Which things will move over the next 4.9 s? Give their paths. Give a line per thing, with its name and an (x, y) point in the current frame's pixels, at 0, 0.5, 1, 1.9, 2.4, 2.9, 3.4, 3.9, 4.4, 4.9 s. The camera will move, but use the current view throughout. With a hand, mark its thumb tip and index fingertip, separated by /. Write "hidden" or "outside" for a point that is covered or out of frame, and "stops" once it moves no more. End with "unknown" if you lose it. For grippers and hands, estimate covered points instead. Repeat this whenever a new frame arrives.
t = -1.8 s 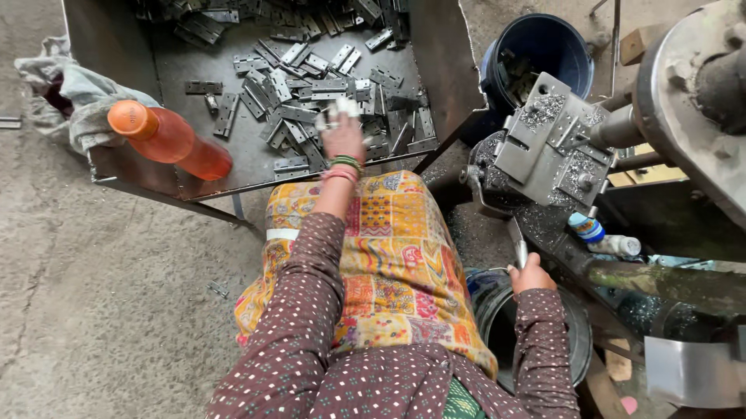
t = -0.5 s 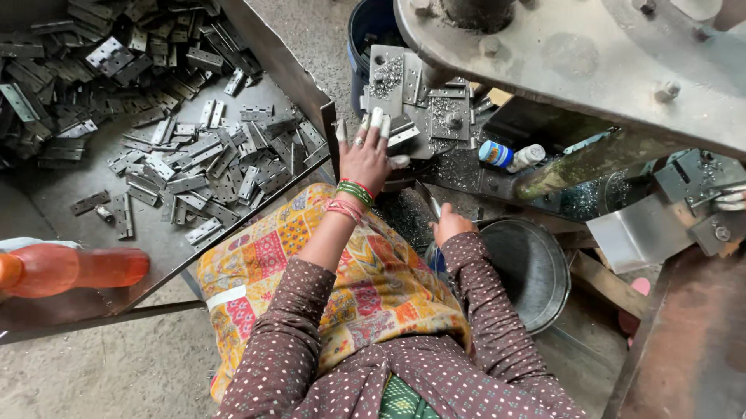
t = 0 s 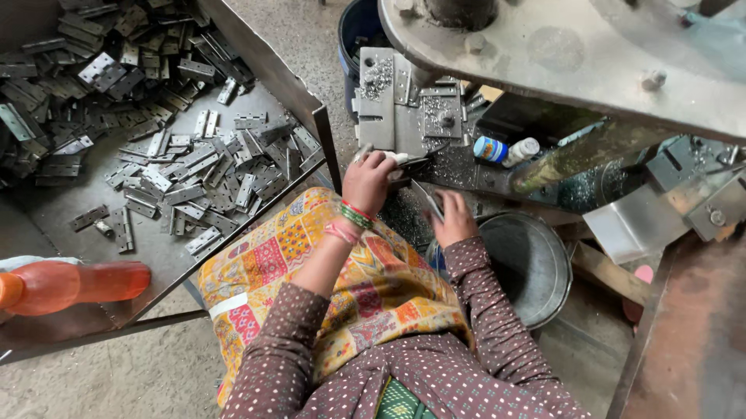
metal press lever handle: (434, 208) (439, 219) (436, 217) (438, 219) (429, 209) (431, 202) (426, 223) (427, 219) (431, 214) (432, 200)
steel hinge: (410, 163) (432, 200) (435, 203) (422, 169) (399, 142) (402, 115) (404, 106) (402, 88) (403, 86) (408, 105)
left hand: (389, 174)/(396, 160) (419, 214)/(414, 198) (418, 219)/(414, 206) (420, 191)/(414, 174) (403, 167)/(400, 148) (406, 139)/(403, 131) (403, 136)/(403, 130) (404, 124)/(404, 122) (401, 120)/(402, 121) (401, 137)/(401, 138)
right hand: (432, 215)/(441, 192) (440, 208)/(445, 205) (439, 207)/(450, 209) (441, 202)/(445, 192) (424, 219)/(439, 203) (425, 219)/(443, 207) (421, 233)/(436, 225) (424, 232)/(438, 225) (424, 228)/(441, 221) (433, 205)/(448, 194)

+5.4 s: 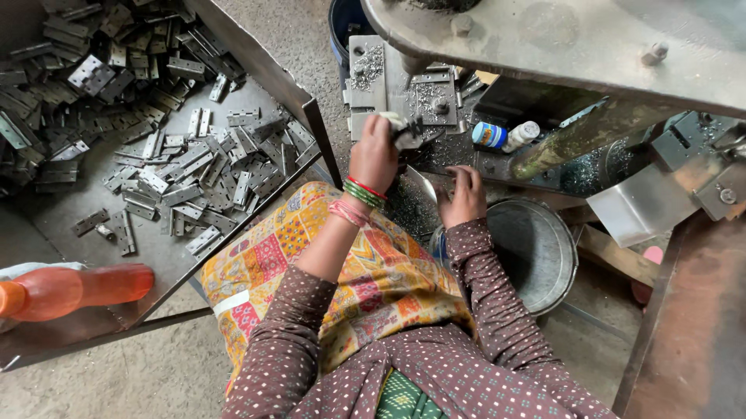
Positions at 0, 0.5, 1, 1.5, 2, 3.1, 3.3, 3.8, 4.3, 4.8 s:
metal press lever handle: (429, 190) (428, 191) (430, 188) (425, 209) (428, 211) (437, 193) (431, 208) (460, 189) (474, 182) (473, 184)
steel hinge: (404, 134) (382, 122) (405, 106) (400, 95) (402, 86) (398, 74) stops
left hand: (391, 138)/(391, 125) (393, 139)/(368, 117) (401, 126)/(399, 119) (400, 122)/(399, 120) (399, 110)/(399, 106) (402, 113)/(401, 110) (403, 113)/(403, 108) (378, 159)/(374, 143) (270, 184)/(265, 177) (276, 180)/(270, 175)
right hand: (439, 186)/(450, 169) (436, 187)/(446, 175) (438, 188)/(446, 176) (421, 221)/(436, 209) (423, 220)/(439, 209) (430, 215)/(448, 200) (428, 218)/(443, 205) (453, 209)/(470, 192) (475, 203)/(491, 188) (474, 205)/(490, 191)

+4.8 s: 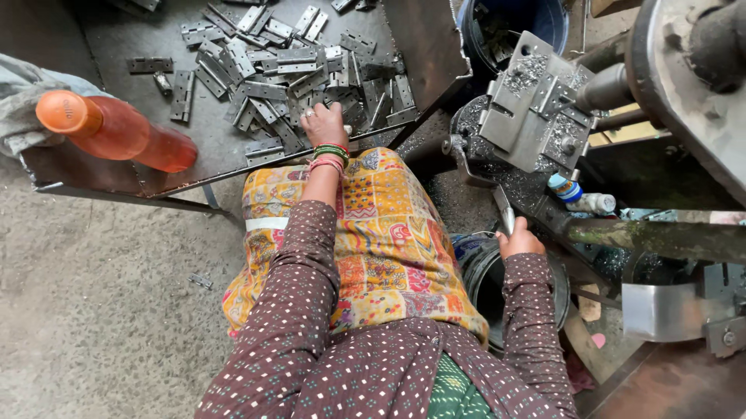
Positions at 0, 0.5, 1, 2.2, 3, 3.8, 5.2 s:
metal press lever handle: (507, 215) (487, 210) (473, 205) (470, 205) (460, 217) (452, 218) (485, 209)
steel hinge: (548, 98) (548, 98) (548, 98) (528, 78) hidden hidden hidden
steel hinge: (330, 113) (337, 112) (529, 138) (515, 118) (523, 96) (529, 92) (519, 143)
left hand: (336, 118)/(335, 110) (341, 117)/(339, 103) (485, 160)/(499, 140) (488, 138)/(484, 132) (494, 121)/(492, 117) (493, 114)/(491, 116) (482, 159)/(480, 149)
right hand: (498, 234)/(518, 229) (480, 227)/(498, 223) (468, 222)/(482, 218) (454, 221)/(475, 219) (451, 224)/(467, 225) (443, 225)/(460, 220) (486, 212)/(501, 204)

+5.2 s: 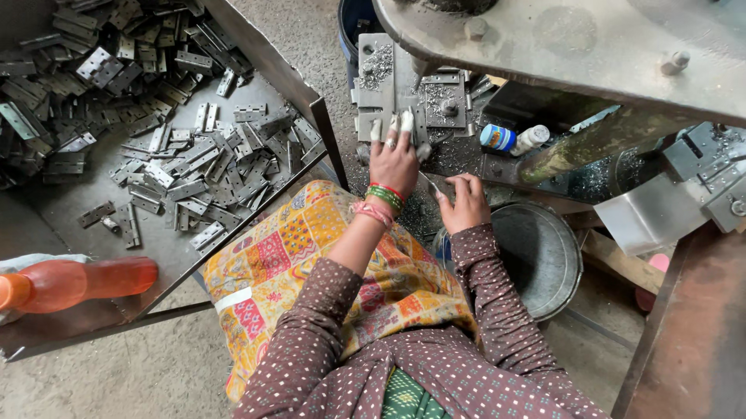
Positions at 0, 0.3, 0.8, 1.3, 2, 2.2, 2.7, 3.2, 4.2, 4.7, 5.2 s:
metal press lever handle: (438, 193) (437, 192) (436, 205) (434, 213) (447, 209) (468, 186) (485, 184) (484, 182) (439, 193) stops
steel hinge: (413, 126) (409, 110) (409, 101) (407, 88) (410, 73) (410, 73) (410, 73) (410, 73) (410, 73) (410, 73) (405, 63)
steel hinge: hidden hidden hidden hidden hidden hidden hidden (256, 166) (430, 120) (416, 131) (409, 100)
left hand: (411, 151)/(407, 143) (408, 131)/(407, 127) (410, 123)/(409, 118) (412, 124)/(407, 124) (415, 124)/(412, 124) (366, 142)/(358, 126) (249, 164)/(237, 148) (260, 166)/(242, 155) (431, 161)/(418, 146) (417, 151)/(410, 142) (417, 121)/(412, 110)
right hand: (441, 195)/(450, 182) (440, 202)/(451, 187) (430, 226)/(448, 208) (428, 224)/(444, 207) (439, 223)/(456, 209) (460, 207)/(478, 191) (482, 202)/(501, 188) (483, 202)/(500, 188) (437, 211)/(454, 198) stops

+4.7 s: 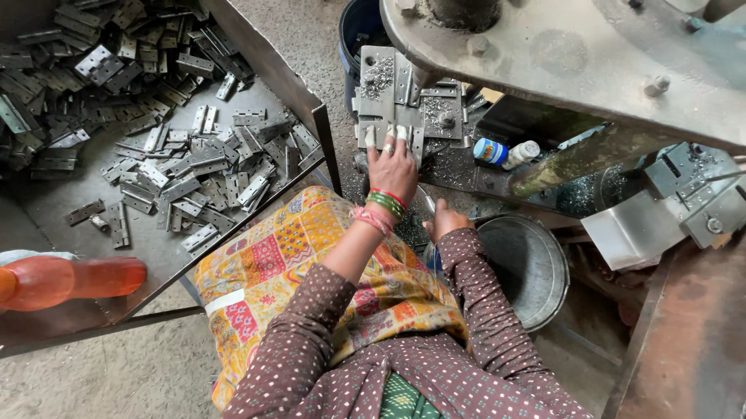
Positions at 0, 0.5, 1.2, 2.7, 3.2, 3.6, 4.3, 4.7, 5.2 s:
metal press lever handle: (429, 203) (431, 205) (430, 217) (425, 220) (423, 221) (432, 207) (430, 206) (431, 207) (423, 220)
steel hinge: (411, 142) (405, 112) (405, 109) (408, 85) (407, 84) (409, 110) (403, 128) (409, 128) (406, 111)
left hand: (412, 161)/(406, 152) (413, 132)/(408, 122) (411, 134)/(411, 127) (402, 117)/(403, 120) (401, 118)/(401, 119) (402, 146)/(403, 146) (403, 141)/(404, 127) (408, 154)/(400, 146) (404, 145)/(403, 143)
right hand: (426, 225)/(444, 211) (427, 225)/(444, 213) (424, 229)/(439, 217) (423, 232)/(436, 222) (421, 234)/(433, 225) (425, 215)/(441, 203) (426, 213)/(439, 198) (427, 215)/(436, 199) (421, 234)/(433, 226)

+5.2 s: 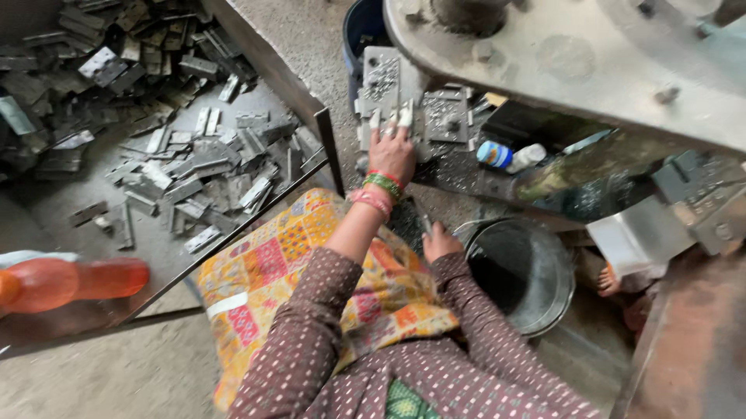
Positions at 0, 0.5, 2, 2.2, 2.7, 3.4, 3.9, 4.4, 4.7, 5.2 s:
metal press lever handle: (425, 222) (429, 224) (468, 205) (470, 207) (447, 208) (433, 209) (430, 222) (429, 225) (436, 214) (436, 214)
steel hinge: (409, 114) (410, 99) (422, 88) (422, 88) (422, 88) (408, 83) (406, 77) hidden hidden hidden
steel hinge: hidden hidden (224, 153) (230, 158) (376, 120) (407, 117) (408, 111) (408, 100) stops
left hand: (408, 148)/(407, 146) (410, 130)/(408, 123) (250, 176)/(232, 148) (254, 180)/(247, 160) (369, 133)/(364, 116) (411, 143)/(410, 135) (409, 139)/(409, 134) (411, 136)/(410, 134) (410, 123)/(410, 122) (410, 129)/(407, 125)
right hand: (423, 237)/(436, 228) (424, 235)/(439, 222) (466, 224)/(483, 213) (467, 225)/(483, 212) (443, 224)/(460, 211) (430, 225)/(446, 212) (425, 236)/(442, 218) (424, 238)/(439, 224) (428, 232)/(445, 222) (428, 225)/(446, 211)

